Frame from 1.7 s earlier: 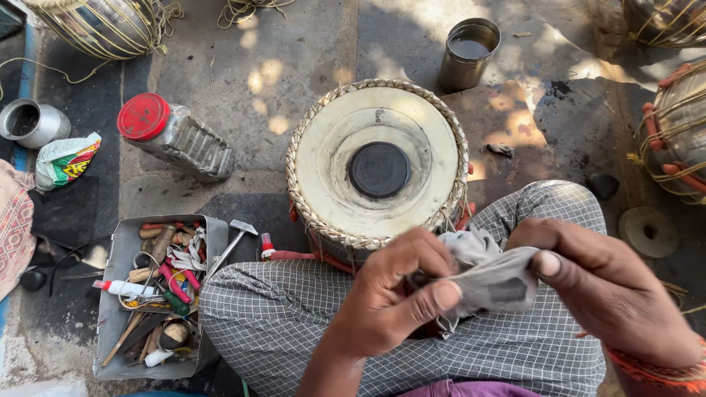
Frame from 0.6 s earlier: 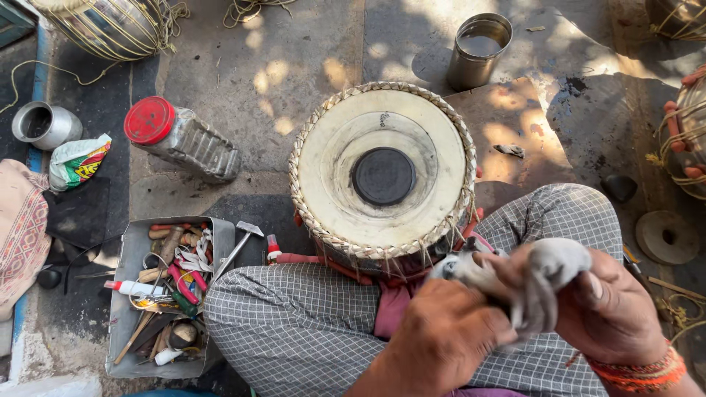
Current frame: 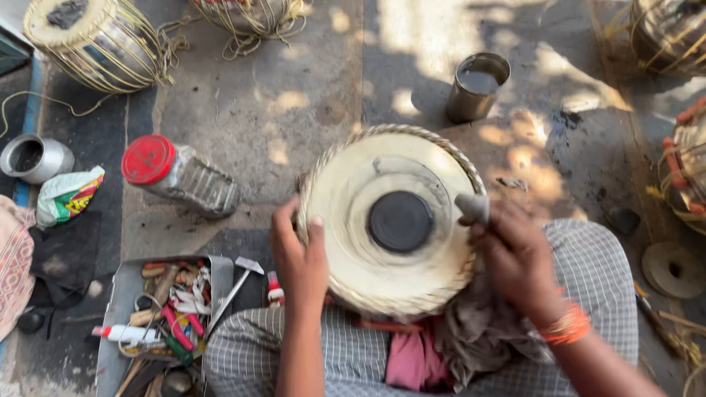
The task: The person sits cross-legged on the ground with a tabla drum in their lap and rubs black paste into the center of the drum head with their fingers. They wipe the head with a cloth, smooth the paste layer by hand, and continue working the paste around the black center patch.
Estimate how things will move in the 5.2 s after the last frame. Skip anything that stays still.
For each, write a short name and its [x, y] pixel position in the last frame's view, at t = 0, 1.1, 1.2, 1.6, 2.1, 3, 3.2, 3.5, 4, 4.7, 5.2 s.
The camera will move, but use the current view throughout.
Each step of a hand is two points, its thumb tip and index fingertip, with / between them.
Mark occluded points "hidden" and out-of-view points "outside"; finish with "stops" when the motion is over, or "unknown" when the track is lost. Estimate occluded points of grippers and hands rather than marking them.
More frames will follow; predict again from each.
tabla drum with cream head and round black patch: [392, 221] [395, 227] [393, 224] [399, 230] [406, 238] [395, 225] [395, 225] [395, 225] [395, 225] [389, 212] [405, 233]
stained grey cloth: [483, 309] [522, 291] [524, 296] [469, 237] [477, 270] [517, 363] [512, 375] [514, 382] [518, 374] [477, 311] [516, 251]
left hand: [317, 216]/[296, 198] [346, 188]/[347, 160] [346, 186]/[347, 157] [345, 191]/[346, 165] [337, 189]/[339, 168] [489, 346]/[483, 345] [467, 339]/[456, 347] [463, 391]/[443, 359] [463, 323]/[450, 318] [305, 195]/[294, 173] [345, 169]/[344, 151]
right hand: [480, 234]/[464, 201] [487, 242]/[449, 223] [496, 246]/[458, 222] [501, 274]/[473, 244] [513, 317]/[481, 281] [528, 347]/[530, 349] [552, 369]/[540, 359] outside/[534, 388] [585, 396]/[549, 391] [442, 252]/[428, 227] [503, 176]/[472, 141]

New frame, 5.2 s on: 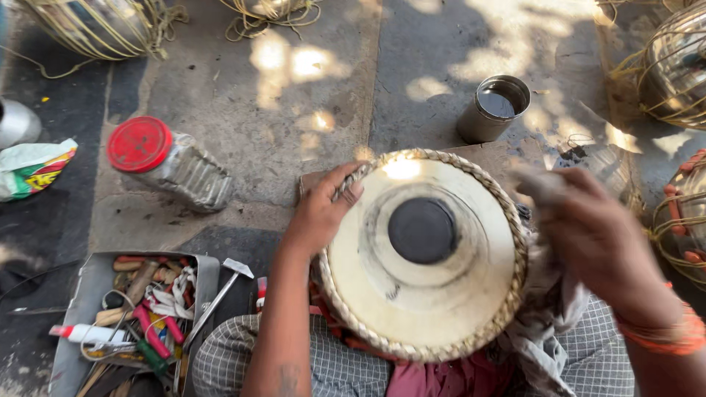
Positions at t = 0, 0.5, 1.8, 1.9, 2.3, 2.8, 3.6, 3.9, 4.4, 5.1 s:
tabla drum with cream head and round black patch: [421, 255] [423, 260] [423, 245] [423, 245] [423, 245] [423, 245] [423, 245] [407, 225] [408, 230] [409, 231]
stained grey cloth: [548, 292] [535, 323] [516, 295] [515, 293] [542, 384] outside outside [513, 396] [518, 334] [619, 322]
left hand: [364, 180]/[361, 159] [370, 197]/[369, 170] [479, 288]/[472, 261] [535, 346]/[535, 323] [513, 392]/[512, 396] [469, 387]/[467, 396] outside [332, 188]/[316, 158] [404, 187]/[402, 150] [702, 251]/outside
right hand: [540, 212]/[512, 173] [471, 236]/[447, 212] unknown

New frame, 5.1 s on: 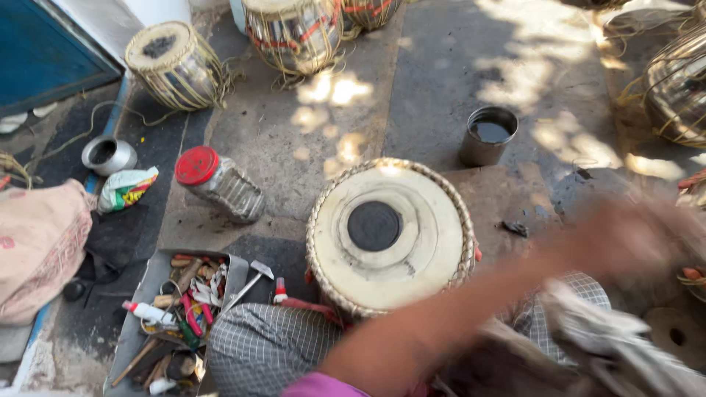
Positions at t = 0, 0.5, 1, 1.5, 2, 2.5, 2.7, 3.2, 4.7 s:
tabla drum with cream head and round black patch: [390, 238] [390, 238] [421, 259] [417, 265] [417, 266] [418, 263] [415, 259] [411, 246] [418, 250]
stained grey cloth: [601, 336] [518, 349] [471, 311] [464, 311] [466, 344] [490, 304] [496, 305] [485, 338] [451, 353]
left hand: [663, 262]/[668, 241] [456, 344]/[447, 329] [364, 191]/[349, 186] [361, 203]/[363, 181] [358, 205]/[362, 182] [355, 200]/[357, 182] [352, 195]/[354, 180] [336, 198]/[329, 184] [347, 200]/[341, 186]
right hand: [676, 342]/[657, 329] [549, 312]/[540, 283] [451, 234]/[433, 201] [426, 243]/[405, 223] [447, 273]/[428, 247] [435, 293]/[423, 270] [424, 303]/[415, 288] [489, 283]/[477, 275] [414, 252]/[416, 242]

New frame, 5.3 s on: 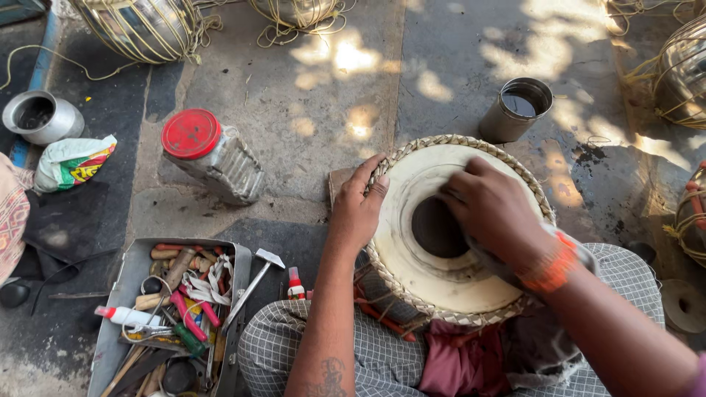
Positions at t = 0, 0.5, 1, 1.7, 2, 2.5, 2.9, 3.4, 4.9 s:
tabla drum with cream head and round black patch: [455, 232] [446, 225] [436, 213] [429, 212] [443, 222] [455, 236] stops
stained grey cloth: [541, 331] [546, 338] [497, 339] [480, 374] [482, 374] stops
left hand: [387, 178]/[380, 155] [378, 183]/[365, 164] [366, 142]/[356, 118] [377, 146]/[363, 131] [394, 138]/[378, 128] [397, 171]/[387, 151] [402, 172]/[391, 153] stops
right hand: [441, 200]/[450, 193] [479, 189]/[470, 178] [450, 380]/[445, 361] outside/[424, 394] [461, 390]/[434, 373] [431, 175]/[415, 113] [439, 180]/[407, 111] [444, 177]/[413, 108] [448, 178]/[409, 105]

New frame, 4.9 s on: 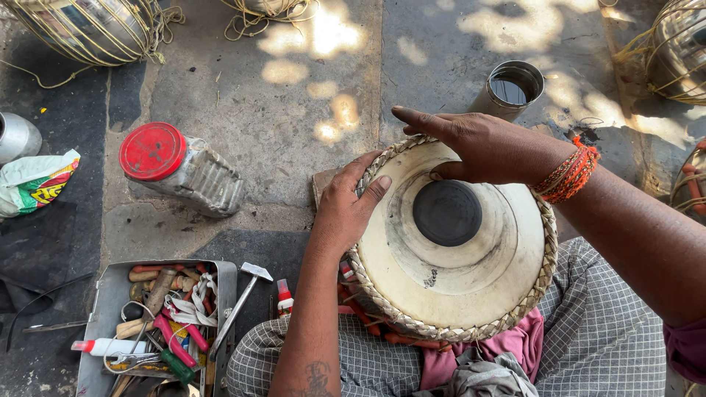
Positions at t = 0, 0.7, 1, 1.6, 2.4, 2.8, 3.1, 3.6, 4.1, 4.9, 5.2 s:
left hand: [389, 178]/[376, 153] [390, 175]/[375, 150] [390, 175]/[376, 151] [391, 177]/[377, 151] [376, 166]/[372, 150] [372, 179]/[348, 160] [383, 167]/[375, 146] [386, 175]/[381, 155] [387, 175]/[380, 158] [390, 170]/[376, 145] [393, 169]/[391, 145]
right hand: [437, 180]/[390, 104] [447, 175]/[414, 103] [456, 180]/[426, 98] [439, 177]/[411, 94] [461, 179]/[444, 101] [465, 171]/[471, 82] [424, 176]/[414, 85] [435, 188]/[401, 104] [444, 190]/[416, 106] [444, 181]/[448, 87] [435, 187]/[417, 101]

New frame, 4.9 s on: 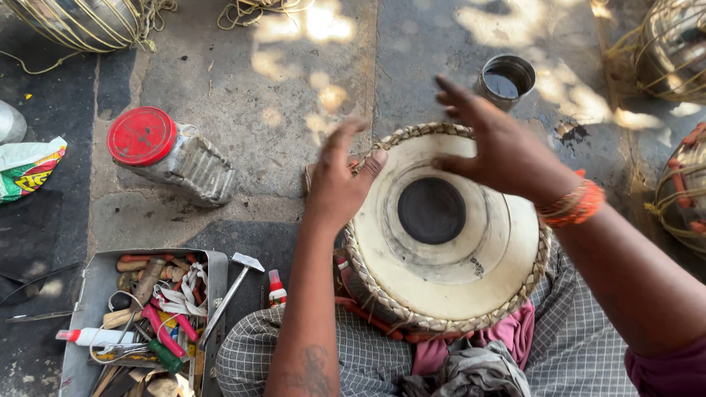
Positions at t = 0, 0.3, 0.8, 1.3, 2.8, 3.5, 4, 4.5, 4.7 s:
left hand: [383, 159]/[369, 134] [386, 158]/[384, 135] [386, 157]/[384, 135] [380, 153]/[381, 134] [381, 156]/[373, 137] [370, 157]/[358, 146] [384, 156]/[375, 128] [383, 161]/[373, 139] [380, 161]/[371, 141]
right hand: [436, 170]/[441, 75] [428, 176]/[411, 88] [441, 178]/[426, 93] [454, 183]/[446, 98] [432, 184]/[402, 105] [459, 197]/[450, 120] [411, 184]/[396, 95] [424, 191]/[390, 113] [430, 192]/[400, 114]

